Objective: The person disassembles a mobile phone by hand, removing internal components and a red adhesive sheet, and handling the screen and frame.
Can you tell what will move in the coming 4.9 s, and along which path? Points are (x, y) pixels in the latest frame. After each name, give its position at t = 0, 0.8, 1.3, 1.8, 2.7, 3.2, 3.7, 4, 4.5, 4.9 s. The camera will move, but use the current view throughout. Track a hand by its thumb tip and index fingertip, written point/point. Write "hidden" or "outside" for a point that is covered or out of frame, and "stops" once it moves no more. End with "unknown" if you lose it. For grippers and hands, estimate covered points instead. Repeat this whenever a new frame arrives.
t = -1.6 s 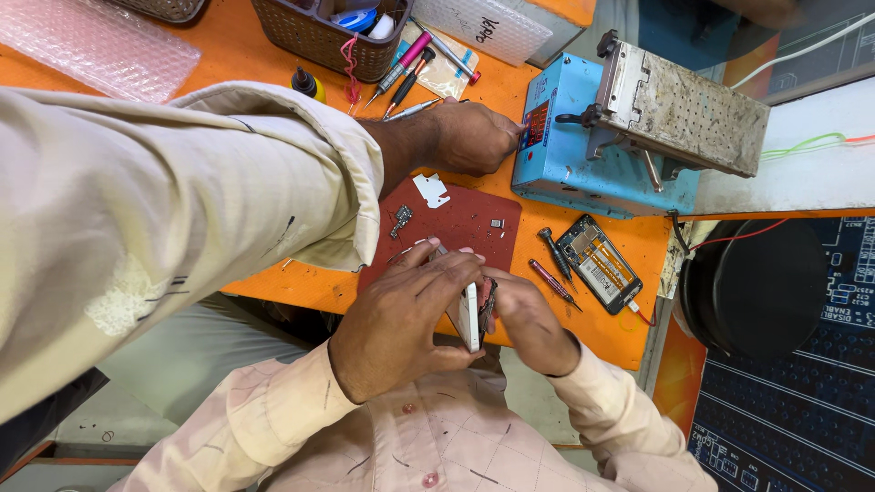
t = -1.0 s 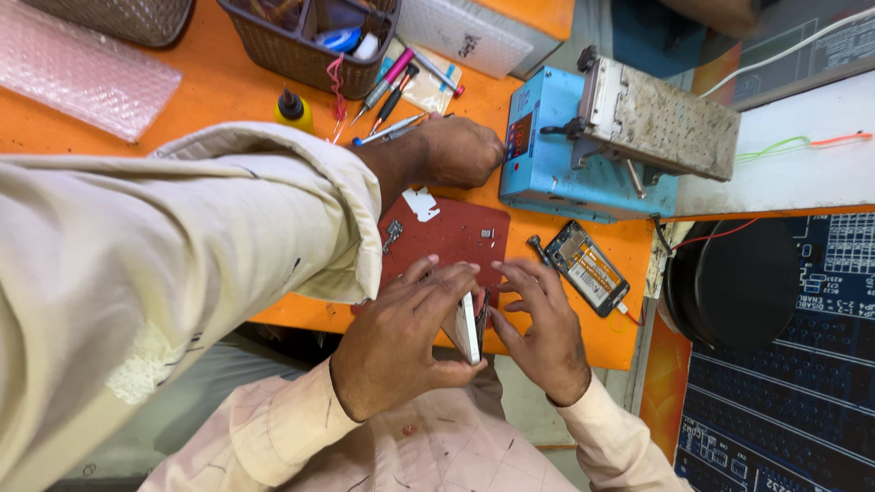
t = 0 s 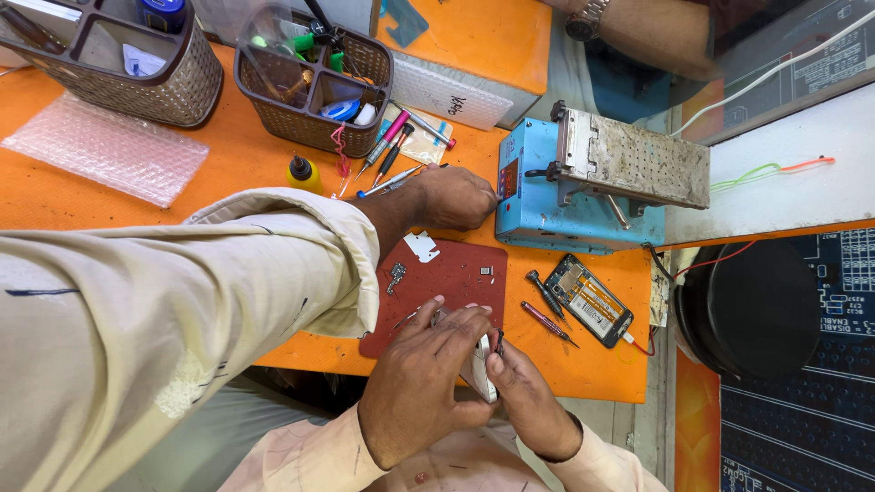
white phone frame with black inner plate: (480, 366) (476, 359) (470, 361) (473, 356) (449, 354) (452, 358) (490, 359) (485, 359) (475, 350) (473, 349)
phone screen with red backing: (498, 347) (491, 335) (489, 342) (490, 341) (476, 348) (487, 353) (514, 355) (511, 356) (505, 349) (500, 347)
left hand: (482, 401)/(485, 316) (483, 392)/(476, 313) (484, 396)/(474, 314) (492, 396)/(474, 312) (470, 396)/(456, 317) (470, 401)/(459, 318) (505, 397)/(492, 315) (501, 394)/(486, 315) (495, 384)/(477, 308) (494, 383)/(475, 305)
right hand: (493, 359)/(463, 341) (492, 347)/(466, 339) (483, 355)/(470, 367) (485, 354)/(484, 377) (480, 351)/(474, 368) (492, 356)/(481, 372) (535, 346)/(501, 359) (512, 350)/(506, 330) (507, 349)/(508, 321) (515, 340)/(515, 338)

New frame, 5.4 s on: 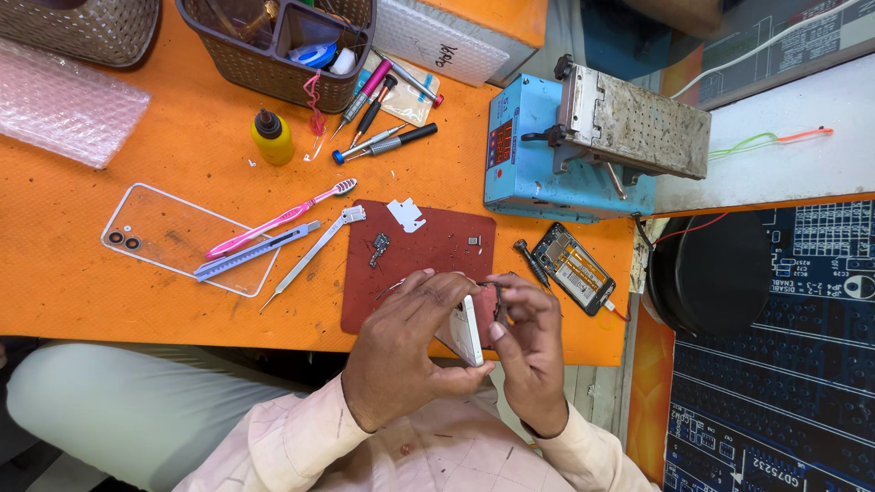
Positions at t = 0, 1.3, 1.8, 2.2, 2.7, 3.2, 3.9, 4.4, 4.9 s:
white phone frame with black inner plate: (465, 329) (450, 338) (446, 339) (456, 331) (464, 328) (460, 330) (438, 333) (441, 335) (447, 335)
phone screen with red backing: (487, 312) (472, 310) (473, 304) (478, 300) (485, 297) (481, 299) (474, 296) (475, 296) (472, 304)
left hand: (485, 366)/(470, 284) (474, 374)/(447, 291) (470, 376)/(449, 292) (479, 371)/(454, 284) (487, 363)/(463, 279) (482, 364)/(458, 283) (461, 369)/(435, 286) (463, 370)/(439, 285) (469, 371)/(455, 283)
right hand: (492, 331)/(503, 291) (478, 315)/(467, 332) (488, 300)/(464, 300) (481, 306)/(464, 300) (453, 313)/(449, 288) (460, 300)/(448, 291) (466, 296)/(454, 287) (467, 298)/(455, 286) (486, 296)/(465, 273)

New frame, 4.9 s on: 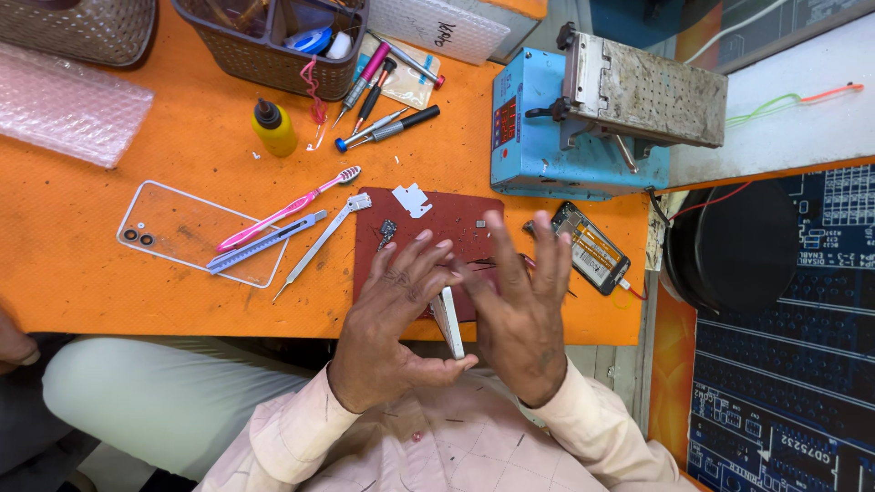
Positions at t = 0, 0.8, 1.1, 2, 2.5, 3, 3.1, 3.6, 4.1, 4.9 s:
white phone frame with black inner plate: (448, 321) (445, 319) (464, 311) (477, 311) (431, 317) (439, 319) (436, 321) (424, 320) (402, 312) (385, 299)
phone screen with red backing: (473, 290) (487, 295) (500, 294) (504, 289) (477, 290) (478, 280) (477, 283) (482, 275) (500, 259) (505, 254)
left hand: (472, 357)/(454, 269) (465, 362)/(450, 272) (489, 356)/(475, 266) (500, 361)/(483, 263) (462, 353)/(425, 258) (466, 331)/(425, 265) (463, 332)/(425, 266) (449, 333)/(417, 268) (438, 337)/(402, 273) (409, 330)/(379, 260)
right hand: (489, 280)/(466, 258) (559, 257)/(543, 264) (564, 253)/(551, 255) (467, 315)/(476, 273) (446, 297)/(450, 270) (455, 290)/(450, 281) (457, 290)/(452, 280) (466, 283)/(461, 270) (487, 269)/(481, 253) (507, 258)/(493, 243)

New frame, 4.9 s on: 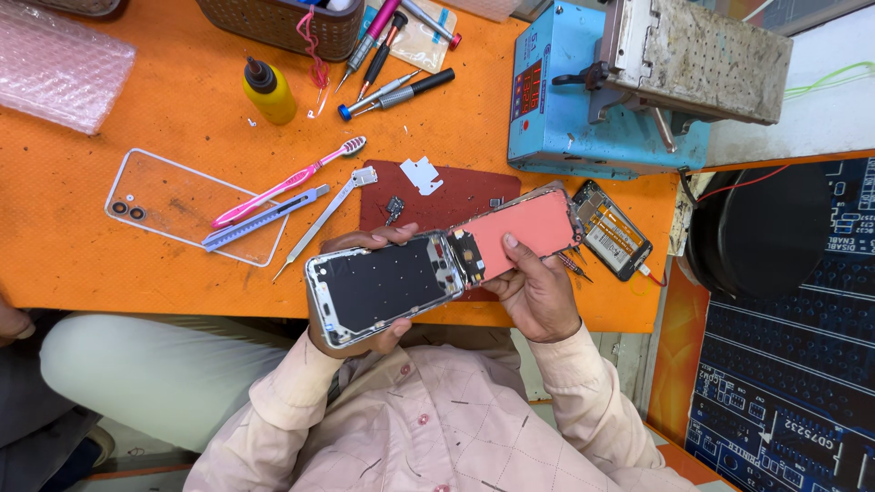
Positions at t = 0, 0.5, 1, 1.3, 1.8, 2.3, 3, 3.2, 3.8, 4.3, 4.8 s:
white phone frame with black inner plate: (384, 286) (327, 275) (339, 296) (356, 331) (332, 344) (181, 311) (197, 281) (193, 282) (191, 279) (196, 287) (210, 291)
phone screen with red backing: (514, 234) (568, 243) (600, 258) (412, 200) (67, 143) (91, 139) stops
small dark metal bracket: (394, 209) (394, 209) (394, 209) (394, 209) (394, 209) (394, 209) (381, 226) (373, 218) (380, 119) stops
flat white shield plate: (421, 175) (421, 175) (421, 175) (421, 175) (421, 175) (421, 175) (421, 175) (421, 175) (410, 173) (411, 122) (411, 122)
left hand: (411, 319)/(377, 244) (344, 317)/(334, 231) (354, 343)/(352, 257) (373, 380)/(367, 291) (352, 392)/(345, 304) (237, 355)/(190, 255) (231, 323)/(194, 216) (226, 319)/(196, 218) (221, 319)/(195, 222) (233, 329)/(202, 229) (248, 333)/(219, 231)
right hand: (516, 239)/(501, 222) (563, 251)/(559, 221) (588, 279)/(591, 258) (432, 231)/(430, 193) (97, 156)/outside (497, 215)/(505, 208) (393, 222)/(370, 205) (387, 222)/(375, 203) (409, 168)/(411, 141) (433, 118)/(431, 85) (496, 210)/(502, 188)

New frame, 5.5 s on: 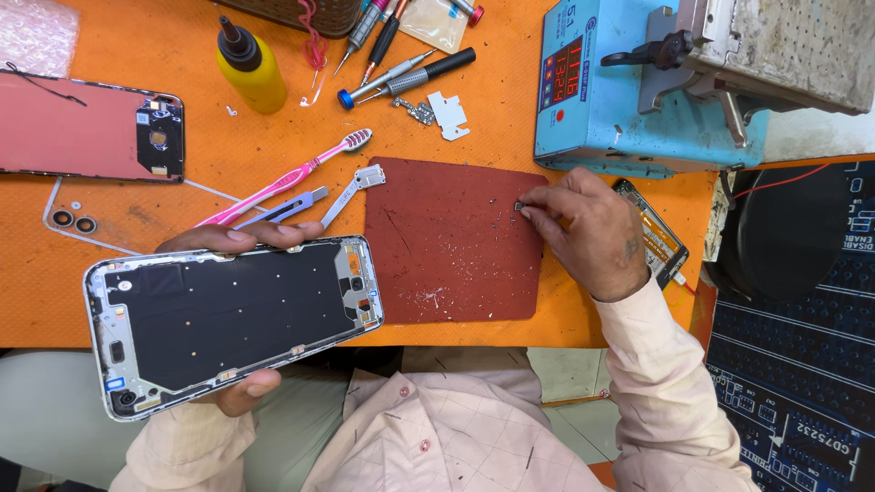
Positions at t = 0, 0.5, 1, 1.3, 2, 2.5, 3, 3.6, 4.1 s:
white phone frame with black inner plate: (232, 321) (242, 327) (259, 321) (278, 320) (286, 326) (303, 303) (385, 248) (378, 254) (371, 258)
small square earpiece speaker: (521, 206) (504, 161) (473, 136) stops
left hand: (285, 375)/(243, 254) (297, 384)/(253, 264) (305, 376)/(271, 255) (319, 378)/(291, 257) (328, 381)/(299, 256) (330, 358)/(311, 242) (404, 299)/(402, 198) (399, 306)/(397, 204) (389, 311)/(391, 209)
right hand: (525, 213)/(529, 197) (506, 168)/(511, 159) (481, 139)/(481, 126) (559, 195)/(568, 191) (530, 218)/(538, 212) (511, 162)/(515, 144) (523, 229)/(531, 214) (518, 225)/(528, 220) (490, 172)/(501, 170)

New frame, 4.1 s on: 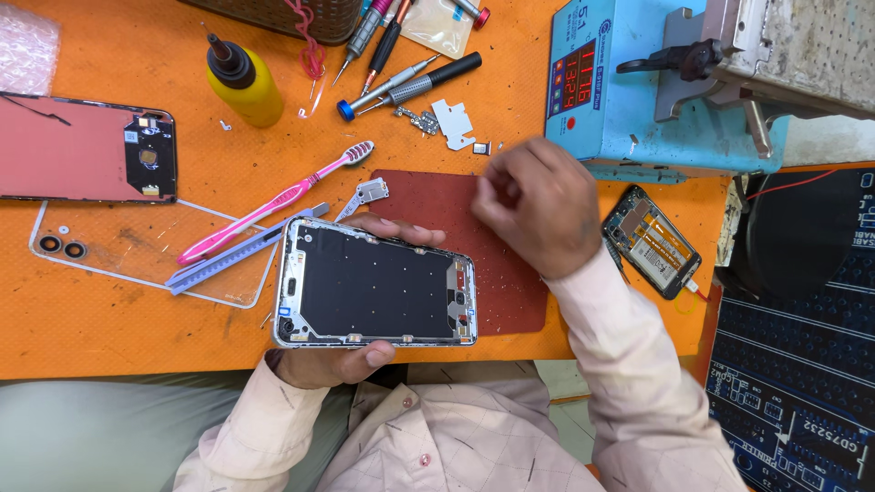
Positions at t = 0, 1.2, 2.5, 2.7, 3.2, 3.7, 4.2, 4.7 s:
left hand: (396, 342)/(393, 231) (388, 340)/(387, 231) stops
right hand: (491, 183)/(503, 181) (505, 217)/(507, 205) (519, 232)/(517, 217) (511, 236)/(510, 220) (511, 238)/(506, 218) (441, 164)/(447, 146) (464, 174)/(472, 161) (510, 245)/(500, 232)

